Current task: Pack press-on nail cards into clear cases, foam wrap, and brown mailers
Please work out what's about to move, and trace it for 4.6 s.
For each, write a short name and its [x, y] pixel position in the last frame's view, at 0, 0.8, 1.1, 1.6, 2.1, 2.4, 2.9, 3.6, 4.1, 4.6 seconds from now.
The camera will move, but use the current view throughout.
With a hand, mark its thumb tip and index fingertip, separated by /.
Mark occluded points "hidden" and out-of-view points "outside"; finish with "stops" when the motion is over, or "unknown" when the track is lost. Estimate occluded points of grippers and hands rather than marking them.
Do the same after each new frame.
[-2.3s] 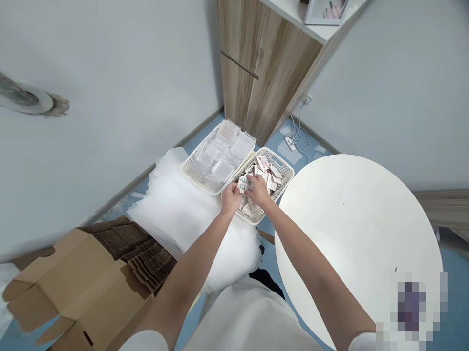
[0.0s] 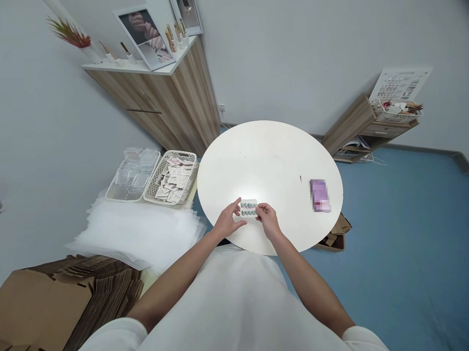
white card of green press-on nails: [248, 209] [239, 210] [222, 203] [214, 202] [213, 199] [212, 194] stops
left hand: [245, 223]/[241, 199] [235, 218]/[237, 199] [218, 210]/[217, 195] [208, 209]/[209, 196] [209, 208]/[208, 196] [207, 204]/[206, 192] [207, 203]/[206, 192] [203, 223]/[201, 215] [149, 232]/[150, 222] [133, 206]/[134, 198]
right hand: [257, 208]/[257, 209] [243, 220]/[244, 199] [225, 210]/[225, 194] [216, 208]/[217, 195] [213, 207]/[219, 194] [213, 203]/[216, 192] [213, 204]/[216, 192] [222, 214]/[224, 206] [165, 216]/[167, 210] [152, 190]/[154, 187]

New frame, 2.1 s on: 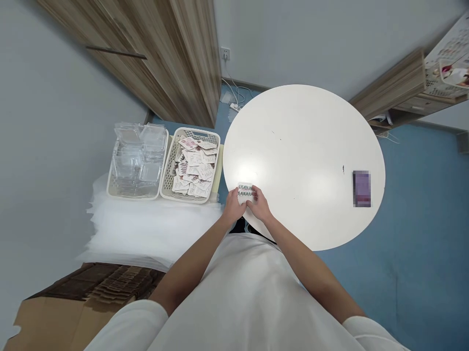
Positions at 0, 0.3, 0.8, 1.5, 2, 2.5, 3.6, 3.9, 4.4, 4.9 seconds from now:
clear hinged plastic case: hidden hidden hidden hidden hidden hidden [153, 146] [152, 167] [204, 237] [280, 232]
left hand: [244, 204]/[238, 188] [240, 198]/[236, 183] [241, 198]/[236, 183] [241, 222]/[235, 211] [190, 245]/[184, 229] [160, 214]/[155, 201] unknown
right hand: [249, 203]/[252, 186] [248, 198]/[249, 184] [249, 199]/[249, 184] [265, 214]/[262, 202] [205, 225]/[203, 215] [180, 192]/[179, 185] [154, 140]/[157, 137] [163, 170]/[168, 162] [211, 250]/[215, 226] [300, 235]/[296, 221]

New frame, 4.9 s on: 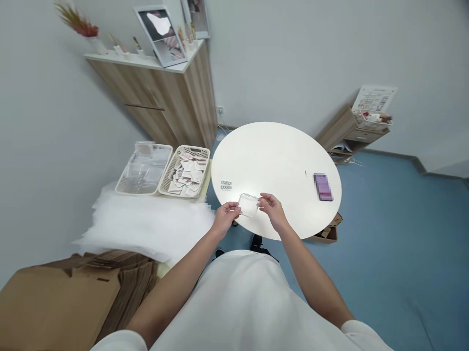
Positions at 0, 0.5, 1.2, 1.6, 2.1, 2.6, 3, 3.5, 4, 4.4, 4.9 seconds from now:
clear hinged plastic case: [248, 205] [287, 198] [292, 196] [289, 198] [290, 199] [286, 200] [286, 199] [280, 201] stops
left hand: [241, 209]/[239, 206] [289, 205]/[287, 201] [291, 207]/[285, 188] [287, 209]/[283, 190] [288, 210]/[284, 191] [281, 209]/[278, 196] [281, 213]/[278, 201] [275, 213]/[271, 201] [274, 212]/[271, 200] [271, 212]/[270, 200] [222, 193]/[219, 182]
right hand: [262, 202]/[261, 197] [290, 198]/[291, 197] [301, 200]/[299, 194] [294, 211]/[293, 199] [295, 211]/[294, 200] [295, 195]/[290, 193] [293, 195]/[287, 194] [287, 209]/[286, 204] [287, 207]/[285, 200] [290, 207]/[289, 201] [240, 196]/[240, 187]

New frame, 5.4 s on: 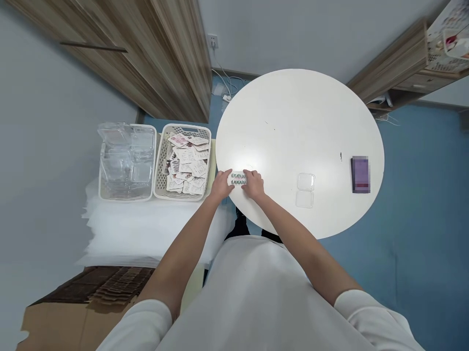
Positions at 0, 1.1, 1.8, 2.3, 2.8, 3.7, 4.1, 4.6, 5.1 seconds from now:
white card of green press-on nails: [238, 178] [302, 203] [302, 198] [303, 200] [316, 210] [319, 207] [322, 207] [313, 205] [271, 192]
clear hinged plastic case: [305, 191] [305, 191] [304, 193] [305, 195] [320, 206] [321, 207] [323, 207] [314, 205] [271, 193]
left hand: [233, 187]/[232, 171] [296, 209]/[299, 194] [299, 208]/[296, 188] [301, 206]/[298, 198] [315, 217]/[307, 205] [318, 213]/[312, 202] [323, 215]/[315, 205] [316, 215]/[306, 208] [270, 206]/[264, 194]
right hand: [244, 186]/[244, 172] [308, 212]/[310, 195] [308, 208]/[309, 191] [310, 210]/[309, 193] [335, 201]/[324, 196] [343, 215]/[333, 198] [343, 219]/[336, 198] [332, 216]/[326, 203] [283, 201]/[283, 191]

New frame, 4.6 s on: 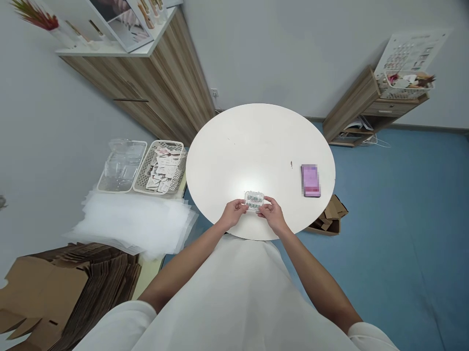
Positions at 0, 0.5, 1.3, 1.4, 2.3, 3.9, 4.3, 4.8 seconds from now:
white card of green press-on nails: [254, 202] [220, 190] [201, 172] stops
clear hinged plastic case: [254, 202] [219, 190] [200, 172] stops
white foam wrap sheet: hidden hidden hidden hidden [130, 220] [130, 221] [198, 188] [245, 193]
left hand: [248, 207]/[247, 204] [213, 199]/[212, 191] [197, 178]/[194, 171] [198, 178]/[194, 171] [169, 233]/[163, 226] [146, 220]/[145, 220] [197, 200]/[185, 190] [231, 202]/[218, 186]
right hand: [260, 208]/[263, 199] [222, 194]/[228, 189] [200, 179]/[208, 170] [201, 179]/[209, 169] [179, 216]/[176, 210] [148, 206]/[126, 204] [229, 202]/[221, 189] [266, 219]/[263, 211]

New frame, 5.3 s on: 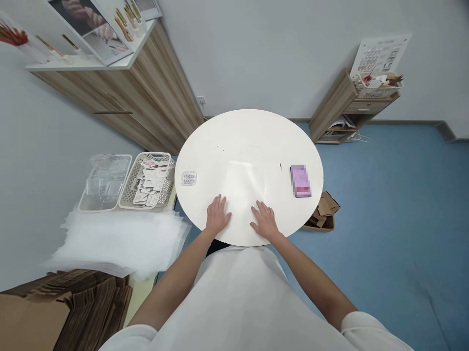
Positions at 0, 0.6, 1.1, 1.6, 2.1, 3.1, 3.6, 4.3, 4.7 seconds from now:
white card of green press-on nails: [189, 178] [189, 178] [189, 178] [192, 180] [206, 186] [245, 209] stops
clear hinged plastic case: [189, 178] [189, 178] [189, 178] [192, 180] [206, 186] [245, 208] stops
left hand: [229, 213]/[225, 199] [237, 218]/[235, 203] [187, 189]/[179, 182] [182, 185]/[185, 180] [194, 190]/[199, 185] [237, 217]/[238, 207] [235, 232]/[235, 223] [223, 223]/[226, 223] [223, 216]/[226, 215]
right hand: [253, 223]/[252, 208] [258, 209]/[254, 197] [211, 194]/[211, 184] [193, 189]/[195, 178] [212, 195]/[211, 184] [256, 220]/[250, 210] [250, 225]/[249, 227] [256, 226]/[254, 229] [254, 219]/[254, 222]

